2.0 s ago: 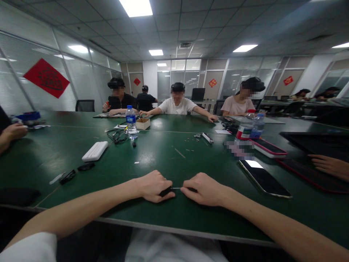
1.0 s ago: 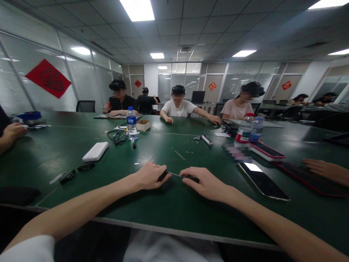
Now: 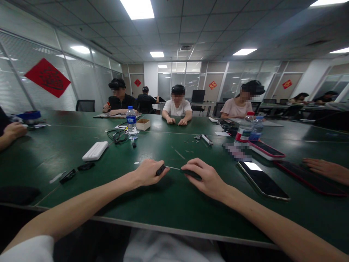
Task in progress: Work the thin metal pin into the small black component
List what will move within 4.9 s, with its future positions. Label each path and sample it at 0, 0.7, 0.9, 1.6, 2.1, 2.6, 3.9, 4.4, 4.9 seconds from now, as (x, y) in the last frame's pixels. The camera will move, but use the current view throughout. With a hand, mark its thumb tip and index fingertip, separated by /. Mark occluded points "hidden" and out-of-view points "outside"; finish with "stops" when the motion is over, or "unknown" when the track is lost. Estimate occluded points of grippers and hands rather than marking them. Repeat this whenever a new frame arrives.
screwdriver with thin metal shaft and dark handle: (187, 172) (187, 172) (187, 172) (187, 171) (187, 172) (187, 173) (186, 179) stops
small black component: (160, 170) (161, 171) (161, 172) (160, 170) (160, 170) (161, 173) (162, 182) stops
left hand: (168, 169)/(161, 170) (168, 170)/(161, 172) (168, 171)/(161, 172) (168, 169)/(161, 170) (168, 169)/(161, 169) (167, 172)/(160, 173) (168, 184)/(162, 182) stops
right hand: (188, 175)/(181, 169) (187, 174)/(183, 168) (187, 173)/(183, 168) (185, 174)/(183, 168) (186, 175)/(183, 170) (186, 176)/(183, 171) (183, 183)/(180, 177) stops

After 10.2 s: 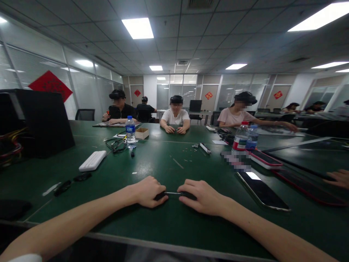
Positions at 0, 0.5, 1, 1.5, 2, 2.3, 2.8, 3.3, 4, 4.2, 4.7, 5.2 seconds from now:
screwdriver with thin metal shaft and dark handle: (183, 194) (183, 194) (183, 194) (183, 194) (183, 194) (181, 195) (182, 197) (182, 197) (182, 197) (182, 197) (182, 200) (181, 201)
small black component: (160, 196) (160, 196) (160, 196) (160, 196) (160, 196) (160, 196) (161, 198) (161, 198) (160, 198) (161, 199) (160, 203) (159, 204)
left hand: (166, 198)/(159, 195) (166, 198)/(159, 196) (166, 198)/(159, 196) (166, 198)/(159, 196) (166, 198)/(160, 196) (167, 199)/(160, 197) (168, 201)/(160, 199) (168, 201)/(160, 199) (168, 201)/(160, 198) (168, 202)/(160, 199) (168, 207)/(160, 202) (168, 209)/(160, 205)
right hand: (182, 198)/(178, 193) (181, 198)/(178, 194) (181, 199)/(178, 194) (181, 199)/(178, 194) (181, 198)/(178, 195) (180, 198)/(176, 196) (179, 199)/(180, 204) (179, 200)/(181, 202) (182, 199)/(183, 198) (181, 199)/(183, 198) (181, 201)/(180, 200) (180, 202)/(178, 201)

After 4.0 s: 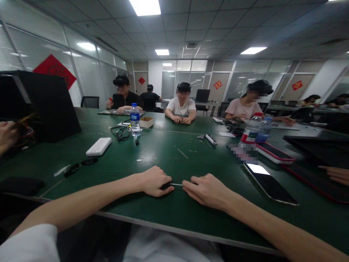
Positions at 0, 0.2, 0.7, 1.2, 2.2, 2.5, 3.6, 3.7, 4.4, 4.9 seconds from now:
small black component: (165, 186) (165, 186) (165, 190) (164, 191) (163, 190) (162, 191) (167, 179) (167, 177) stops
left hand: (173, 189)/(164, 186) (173, 189)/(164, 186) (173, 194)/(165, 190) (173, 196)/(165, 192) (172, 195)/(164, 191) (173, 199)/(166, 195) (176, 188)/(173, 180) (176, 190)/(172, 177) (176, 182)/(171, 172) (176, 183)/(173, 175)
right hand: (187, 188)/(188, 187) (186, 187)/(188, 187) (186, 190)/(185, 189) (186, 191)/(183, 190) (185, 190)/(185, 190) (183, 193)/(180, 191) (186, 188)/(184, 188) (186, 188)/(184, 188) (186, 181)/(184, 181) (186, 181)/(183, 180)

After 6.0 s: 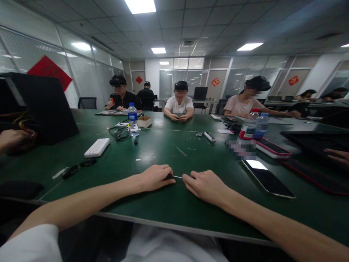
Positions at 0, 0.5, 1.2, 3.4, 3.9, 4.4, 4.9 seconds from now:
screwdriver with thin metal shaft and dark handle: (187, 179) (186, 179) (187, 180) (184, 186) (185, 186) (185, 185) (189, 171)
small black component: (168, 176) (167, 179) (166, 181) hidden (92, 162) stops
small black component: (135, 141) (135, 141) (135, 141) (135, 141) (136, 142) (157, 151) (173, 165)
left hand: (174, 182)/(171, 177) (175, 184)/(172, 180) (176, 188)/(173, 184) (113, 152)/(112, 149) (132, 146)/(138, 141) (156, 154)/(157, 151) (169, 158)/(175, 166)
right hand: (186, 182)/(187, 180) (185, 181)/(185, 180) (186, 181)/(184, 179) (184, 188)/(180, 188) (183, 188)/(181, 189) (184, 186)/(181, 186) (186, 173)/(183, 173)

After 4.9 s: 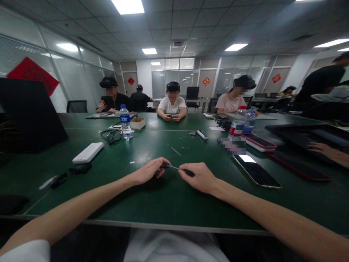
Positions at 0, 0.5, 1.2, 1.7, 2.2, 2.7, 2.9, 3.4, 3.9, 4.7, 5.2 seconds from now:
left hand: (163, 159)/(170, 166) (169, 181)/(172, 168) (167, 170)/(170, 166) (167, 169)/(170, 163) (167, 170)/(170, 165) (167, 173)/(170, 168) (166, 174)/(169, 169) (168, 175)/(172, 170) (168, 173)/(168, 170) (168, 175)/(165, 167) (163, 167)/(163, 166)

